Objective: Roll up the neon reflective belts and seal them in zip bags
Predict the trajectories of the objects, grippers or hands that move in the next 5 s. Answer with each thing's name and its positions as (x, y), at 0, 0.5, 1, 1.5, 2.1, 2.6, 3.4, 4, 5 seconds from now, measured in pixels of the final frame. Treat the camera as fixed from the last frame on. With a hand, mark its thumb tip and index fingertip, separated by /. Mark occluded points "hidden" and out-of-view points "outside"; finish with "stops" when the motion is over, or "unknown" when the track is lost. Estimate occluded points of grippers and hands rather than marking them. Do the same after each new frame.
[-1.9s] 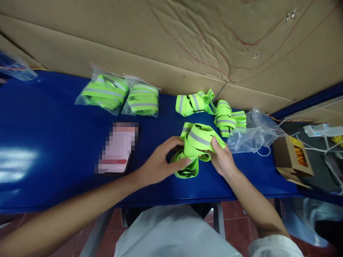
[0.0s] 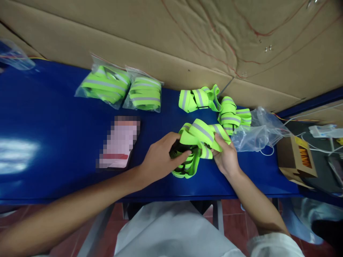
left hand: (189, 150)/(182, 144) (194, 155)/(194, 150) (189, 151)/(193, 145) (188, 157)/(192, 151) (195, 157)/(192, 153) (192, 162)/(193, 150) (187, 159)/(189, 157) (186, 152)/(183, 154) (192, 154)/(190, 154)
right hand: (214, 134)/(213, 132) (213, 135)/(210, 132) (213, 134)/(209, 133) (212, 135)/(209, 134) (211, 135)/(208, 133) (213, 136)/(209, 133) (225, 131)/(223, 130) (204, 174)/(207, 129) (210, 142)/(209, 139)

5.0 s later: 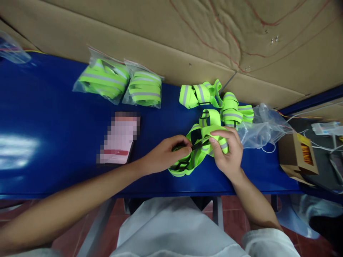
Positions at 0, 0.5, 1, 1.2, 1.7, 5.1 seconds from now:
neon green reflective belt with black buckle: (199, 144) (202, 142) (197, 141) (198, 139) (197, 140) (180, 135)
left hand: (193, 150)/(190, 150) (190, 147)/(189, 150) (191, 152)/(189, 151) (194, 151)/(191, 148) (191, 151)/(191, 142) unknown
right hand: (212, 138)/(211, 135) (218, 136)/(218, 127) (195, 151)/(192, 146) (202, 146)/(197, 143) (206, 140)/(201, 135) outside

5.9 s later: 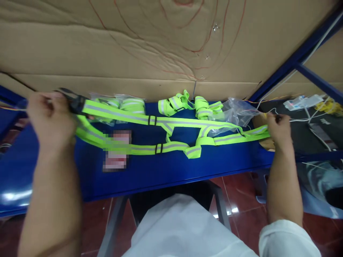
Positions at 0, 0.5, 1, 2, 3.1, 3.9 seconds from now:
neon green reflective belt with black buckle: (180, 136) (187, 134) (189, 139) (181, 157) (185, 152) (188, 154)
right hand: (274, 115)/(280, 116) (196, 152)/(194, 144) (196, 160)/(194, 163) (179, 147)/(170, 143) (188, 134)/(179, 131) (200, 163)/(194, 157)

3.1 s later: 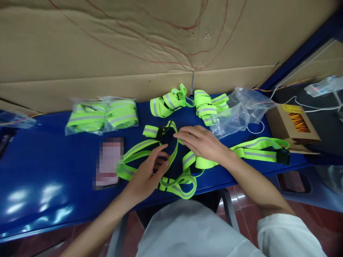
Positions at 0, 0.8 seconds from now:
left hand: (167, 162)/(169, 151) (173, 189)/(180, 189)
right hand: (187, 140)/(176, 137) (203, 173)/(196, 166)

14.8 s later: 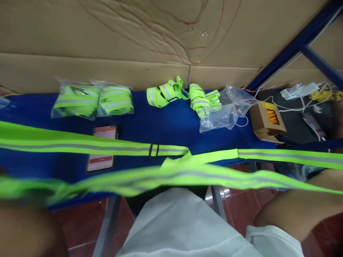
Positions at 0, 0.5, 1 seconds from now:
neon green reflective belt with black buckle: hidden (183, 165) (179, 153)

